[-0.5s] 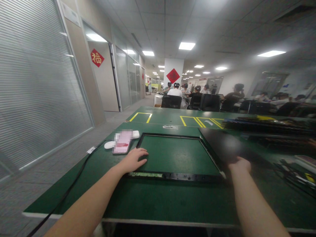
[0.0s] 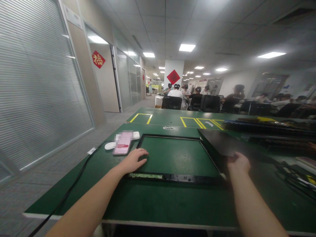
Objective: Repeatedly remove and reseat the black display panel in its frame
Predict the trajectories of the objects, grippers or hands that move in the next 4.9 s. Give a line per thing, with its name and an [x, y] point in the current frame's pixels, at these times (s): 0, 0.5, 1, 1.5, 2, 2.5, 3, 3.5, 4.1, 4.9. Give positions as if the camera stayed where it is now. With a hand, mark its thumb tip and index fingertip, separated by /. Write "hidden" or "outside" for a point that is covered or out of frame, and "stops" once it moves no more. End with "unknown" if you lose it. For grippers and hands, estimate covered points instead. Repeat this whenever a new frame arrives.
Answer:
black display panel: [228, 145] [211, 135] [184, 142] [168, 144] [164, 144] [165, 146] [166, 146] [168, 147] [171, 148] [173, 149]
left hand: [147, 160]/[150, 156] [142, 145]/[143, 141] [132, 139]/[140, 138] [127, 140]/[130, 134] [128, 140]/[130, 133] [131, 140]/[134, 134] [133, 141]/[136, 135] [135, 143]/[137, 137] [139, 146]/[140, 140] [141, 148]/[143, 141]
right hand: [233, 153]/[240, 154] [233, 147]/[233, 145] [226, 147]/[226, 145] [206, 152]/[202, 152] [208, 150]/[206, 148] [209, 150]/[207, 150] [209, 151]/[209, 150] [209, 151]/[209, 151] [213, 151]/[213, 152] [213, 153]/[211, 154]

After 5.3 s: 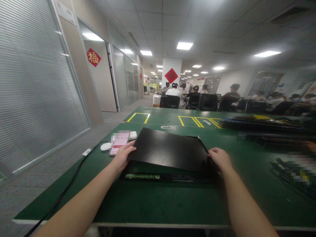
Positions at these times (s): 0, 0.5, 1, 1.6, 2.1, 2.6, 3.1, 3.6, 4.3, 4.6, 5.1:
left hand: [138, 149]/[141, 142] [138, 150]/[141, 142] [138, 150]/[140, 143] [136, 151]/[139, 145] [139, 151]/[140, 145] [139, 151]/[141, 143] [139, 147]/[140, 141] [141, 154]/[141, 150] [138, 157]/[138, 154] [138, 156]/[138, 152] [142, 150]/[141, 143]

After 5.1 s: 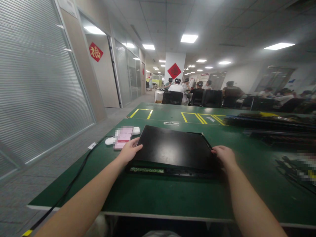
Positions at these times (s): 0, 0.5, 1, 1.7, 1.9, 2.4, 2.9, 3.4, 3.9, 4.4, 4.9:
left hand: [146, 145]/[145, 138] [146, 148]/[146, 143] [143, 151]/[142, 147] [142, 151]/[142, 145] [144, 153]/[143, 141] [142, 167]/[149, 152] [142, 166]/[151, 153] [141, 166]/[150, 154] [144, 153]/[144, 146] [141, 151]/[143, 144] [139, 150]/[143, 144]

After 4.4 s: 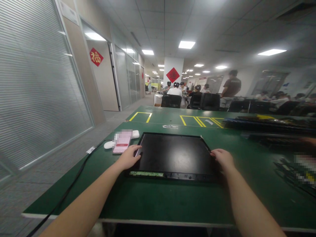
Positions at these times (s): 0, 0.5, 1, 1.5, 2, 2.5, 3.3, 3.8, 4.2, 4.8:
black display panel: [172, 153] [173, 153] [174, 153] [174, 153] [173, 150] [173, 150] [172, 146] [174, 143] [173, 141] [195, 137]
left hand: [140, 155]/[142, 147] [139, 154]/[142, 148] [135, 154]/[142, 148] [135, 154]/[143, 149] [137, 149]/[140, 141] [143, 152]/[139, 142] [144, 148]/[144, 138] [143, 146]/[143, 133] [137, 143]/[139, 132] [141, 145]/[143, 143]
right hand: [213, 152]/[211, 153] [214, 151]/[212, 151] [212, 154]/[211, 153] [211, 154]/[211, 152] [212, 154]/[209, 154] [211, 154]/[209, 154] [211, 155]/[209, 153] [211, 148]/[210, 151] [212, 144]/[209, 144] [230, 143]/[223, 138]

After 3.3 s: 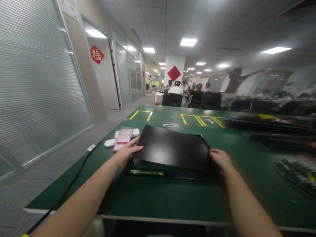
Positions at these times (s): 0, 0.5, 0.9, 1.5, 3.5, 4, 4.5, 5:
black display panel: [172, 145] [174, 141] [173, 139] [195, 136] [228, 144] [222, 139] [215, 135] [191, 138]
left hand: [144, 147]/[144, 136] [143, 145]/[143, 132] [137, 141]/[139, 131] [141, 143]/[143, 142] [145, 157]/[145, 150] [145, 157]/[145, 150] [144, 148]/[144, 143] [136, 138]/[140, 138]
right hand: [211, 154]/[209, 152] [211, 148]/[210, 151] [212, 143]/[209, 143] [230, 142]/[224, 137] [230, 153]/[231, 148] unknown

